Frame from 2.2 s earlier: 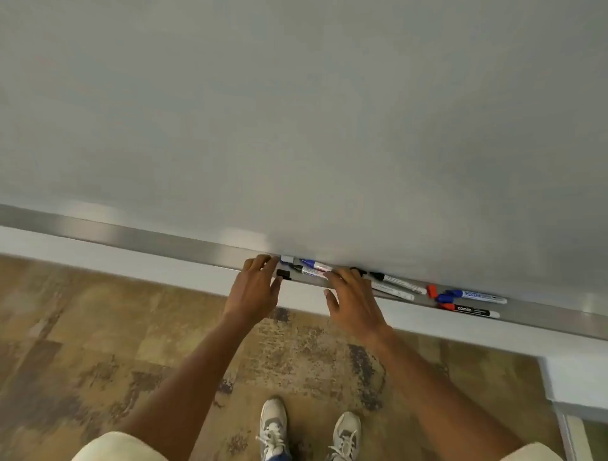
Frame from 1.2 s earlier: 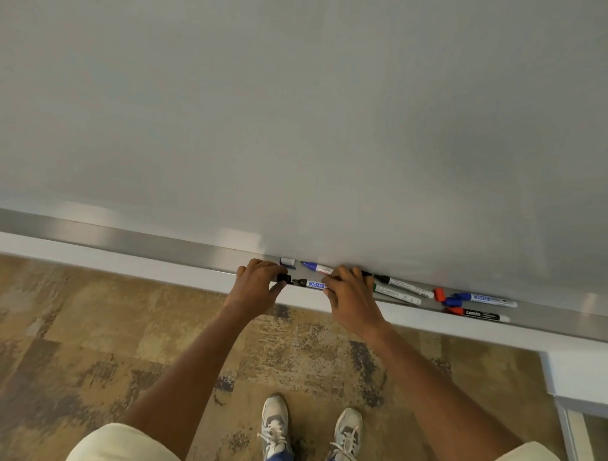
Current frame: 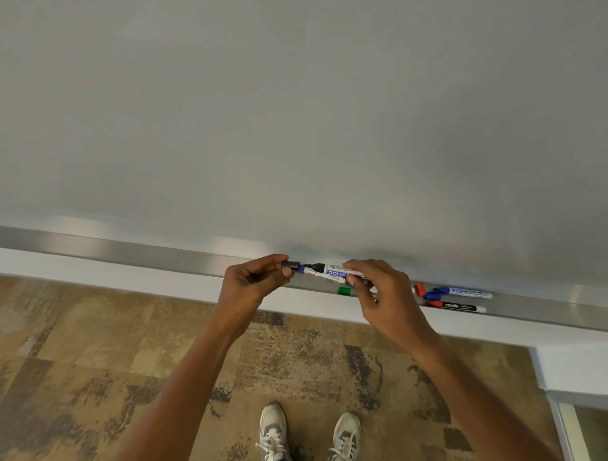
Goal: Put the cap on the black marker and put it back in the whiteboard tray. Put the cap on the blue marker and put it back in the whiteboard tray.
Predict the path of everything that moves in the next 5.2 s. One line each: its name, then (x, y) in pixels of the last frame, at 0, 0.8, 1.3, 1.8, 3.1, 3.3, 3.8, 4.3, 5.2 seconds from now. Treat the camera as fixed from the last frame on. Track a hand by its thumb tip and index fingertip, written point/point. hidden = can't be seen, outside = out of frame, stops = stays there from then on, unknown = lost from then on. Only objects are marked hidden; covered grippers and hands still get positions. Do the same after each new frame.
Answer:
black marker with blue lettering: (335, 272) (335, 280) (331, 276) (313, 273) (310, 277) stops
black marker cap: (291, 266) (308, 276) (309, 271) (291, 270) stops
blue marker with red logo: (316, 273) (316, 273) (316, 273) (316, 273) (311, 269) (312, 269) (320, 263) (357, 234) (354, 262)
white and blue marker cap: hidden hidden hidden hidden (277, 265) (278, 268) (277, 262) (296, 236) (317, 260)
left hand: (289, 272)/(286, 256) (304, 280)/(299, 266) (296, 269)/(298, 263) (282, 265)/(279, 261) (277, 268)/(277, 269) (276, 268)/(276, 272) (274, 267)/(272, 258) (292, 243)/(290, 233) (311, 261)/(310, 250)
right hand: (352, 279)/(345, 262) (349, 287)/(342, 269) (344, 282)/(336, 270) (331, 282)/(321, 268) (333, 285)/(324, 282) (334, 284)/(326, 281) (347, 285)/(333, 271) (387, 254)/(373, 231) (386, 278)/(370, 252)

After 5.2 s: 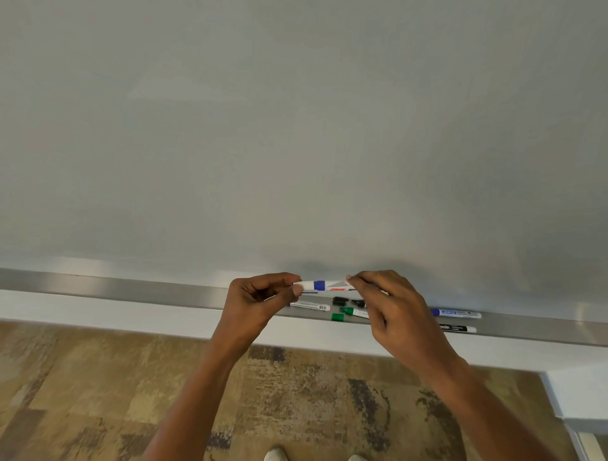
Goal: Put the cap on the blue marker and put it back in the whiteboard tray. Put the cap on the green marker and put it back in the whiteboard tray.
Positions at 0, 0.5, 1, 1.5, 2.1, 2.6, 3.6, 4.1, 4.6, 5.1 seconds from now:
blue marker with red logo: (335, 285) (333, 287) (321, 280) (307, 296) (298, 294) (296, 294) (298, 297) (300, 299) (310, 299) (310, 299)
white and blue marker cap: (305, 286) (310, 284) (298, 276) (284, 294) (279, 294) (277, 293) (279, 296) stops
left hand: (298, 286)/(298, 276) (297, 282)/(303, 277) (289, 272)/(292, 267) (273, 291)/(270, 287) (269, 294)/(269, 292) (272, 301)/(271, 293) (280, 304)/(273, 293) (271, 296)/(273, 298) (270, 290)/(271, 296) (336, 309)/(338, 298)
right hand: (368, 300)/(352, 276) (349, 292)/(341, 281) (334, 287)/(326, 273) (334, 302)/(327, 294) (322, 299)/(318, 294) (321, 298)/(316, 294) (323, 305)/(318, 299) (330, 307)/(324, 311) (342, 303)/(334, 296) (394, 318)/(387, 311)

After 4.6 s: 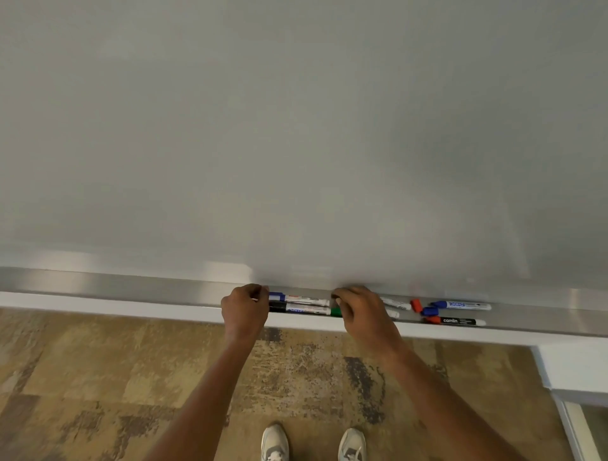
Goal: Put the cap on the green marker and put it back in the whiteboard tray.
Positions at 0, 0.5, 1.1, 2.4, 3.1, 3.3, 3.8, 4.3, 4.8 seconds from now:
green marker: (391, 313) (391, 313) (389, 319) (485, 334) (466, 352) (455, 343) (434, 310) (388, 313) (378, 317)
green marker cap: (336, 311) (336, 311) (340, 312) (385, 300) (394, 314) (389, 310) (385, 292) (358, 307) (354, 313)
left hand: (262, 285)/(264, 290) (336, 305)/(338, 292) (343, 313)/(348, 305) (380, 311)/(384, 292) (379, 316)/(376, 296) (373, 308)/(374, 296) (370, 288)/(372, 281) (353, 307)/(354, 297) (347, 307)/(351, 301)
right hand: (343, 299)/(334, 291) (400, 315)/(393, 306) (405, 317)/(392, 313) (479, 324)/(471, 295) (459, 332)/(443, 302) (453, 328)/(438, 298) (438, 301)/(423, 279) (401, 314)/(393, 303) (394, 314)/(384, 308)

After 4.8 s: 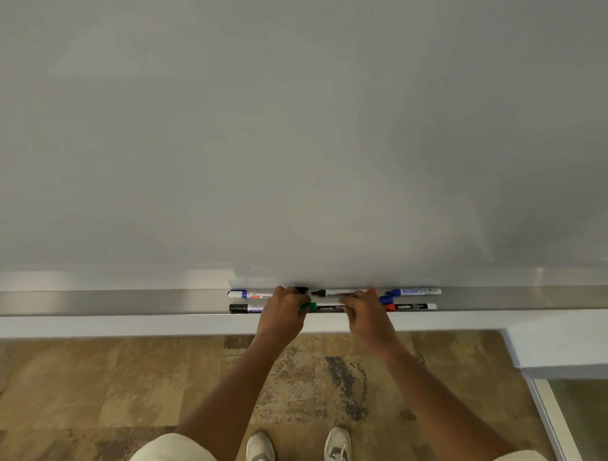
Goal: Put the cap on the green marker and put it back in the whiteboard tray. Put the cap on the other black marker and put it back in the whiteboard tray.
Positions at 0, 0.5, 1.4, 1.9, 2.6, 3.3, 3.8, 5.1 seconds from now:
black marker with grey-white barrel: (340, 292) (340, 292) (340, 292) (336, 292) (340, 290) (363, 259) (348, 283) (346, 283)
black marker cap with clip: (301, 290) (301, 290) (301, 290) (303, 295) (303, 287) (291, 251) (296, 276) (315, 271)
left hand: (305, 302)/(310, 297) (270, 302)/(280, 287) (280, 296)/(286, 291) (293, 295)/(298, 297) (297, 287)/(302, 283) (279, 259)/(279, 244) (281, 284)/(285, 264) (300, 274)/(303, 268)
right hand: (349, 305)/(340, 300) (347, 311)/(334, 299) (354, 302)/(344, 297) (356, 305)/(350, 303) (373, 311)/(357, 298) (403, 292)/(390, 254) (399, 309)/(375, 269) (364, 279)/(352, 262)

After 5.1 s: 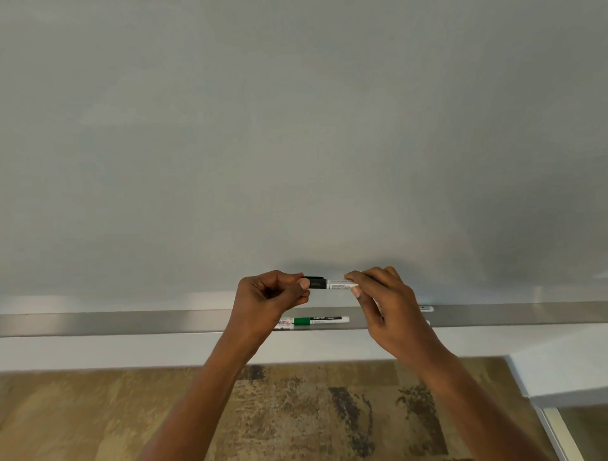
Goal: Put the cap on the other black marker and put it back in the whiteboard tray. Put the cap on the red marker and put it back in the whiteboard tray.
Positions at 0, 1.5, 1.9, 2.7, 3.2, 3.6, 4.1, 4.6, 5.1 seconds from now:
black marker with grey-white barrel: (339, 284) (325, 309) (324, 311) (349, 311) stops
black marker cap with clip: (315, 282) (306, 318) stops
red marker: (398, 312) (398, 312) (398, 312) (398, 312) (398, 312) (412, 312) (410, 314) (434, 292) (431, 296)
red marker cap: (370, 313) (370, 313) (370, 313) (370, 313) (370, 316) (369, 319) (369, 322) (373, 296) (359, 294)
left hand: (303, 283)/(305, 279) (300, 315)/(305, 313) (304, 319)/(304, 313) (336, 309)/(334, 299) (362, 317)/(377, 305) (360, 319)/(367, 322) (372, 317)/(375, 319) (374, 293)/(377, 284) (353, 296)/(355, 289)
right hand: (357, 288)/(346, 274) (341, 315)/(336, 310) (343, 315)/(335, 311) (387, 311)/(382, 307) (415, 327)/(407, 319) (414, 328)/(404, 318) (409, 329)/(400, 318) (426, 312)/(418, 296) (418, 313)/(411, 292)

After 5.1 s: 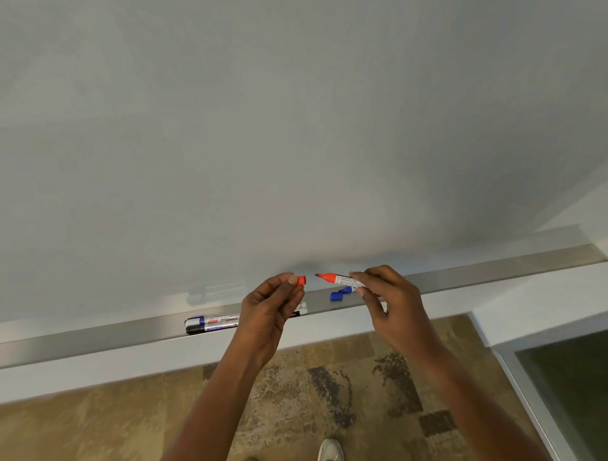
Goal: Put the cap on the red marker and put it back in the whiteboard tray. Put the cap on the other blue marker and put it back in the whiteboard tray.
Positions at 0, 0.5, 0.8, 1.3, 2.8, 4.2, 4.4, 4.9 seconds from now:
red marker: (346, 280) (329, 294) (336, 291) (330, 297) (345, 300) (339, 303) (346, 301) (346, 301)
red marker cap: (301, 280) (300, 290) (294, 290) (310, 294) (324, 303) (316, 306) hidden hidden
blue marker with blue lettering: (347, 290) (347, 290) (347, 290) (347, 290) (347, 290) (347, 290) (356, 279) (360, 283)
left hand: (293, 284)/(297, 276) (291, 291)/(293, 283) (285, 291)/(288, 283) (301, 295)/(303, 290) (323, 299)/(324, 293) (323, 300)/(322, 293) (325, 292)/(332, 292) (328, 291)/(331, 294)
right hand: (362, 292)/(353, 272) (350, 297)/(336, 281) (357, 296)/(344, 277) (350, 300)/(340, 281) (363, 300)/(356, 291) (363, 302)/(353, 293) (371, 294)/(367, 289) (380, 302)/(371, 292)

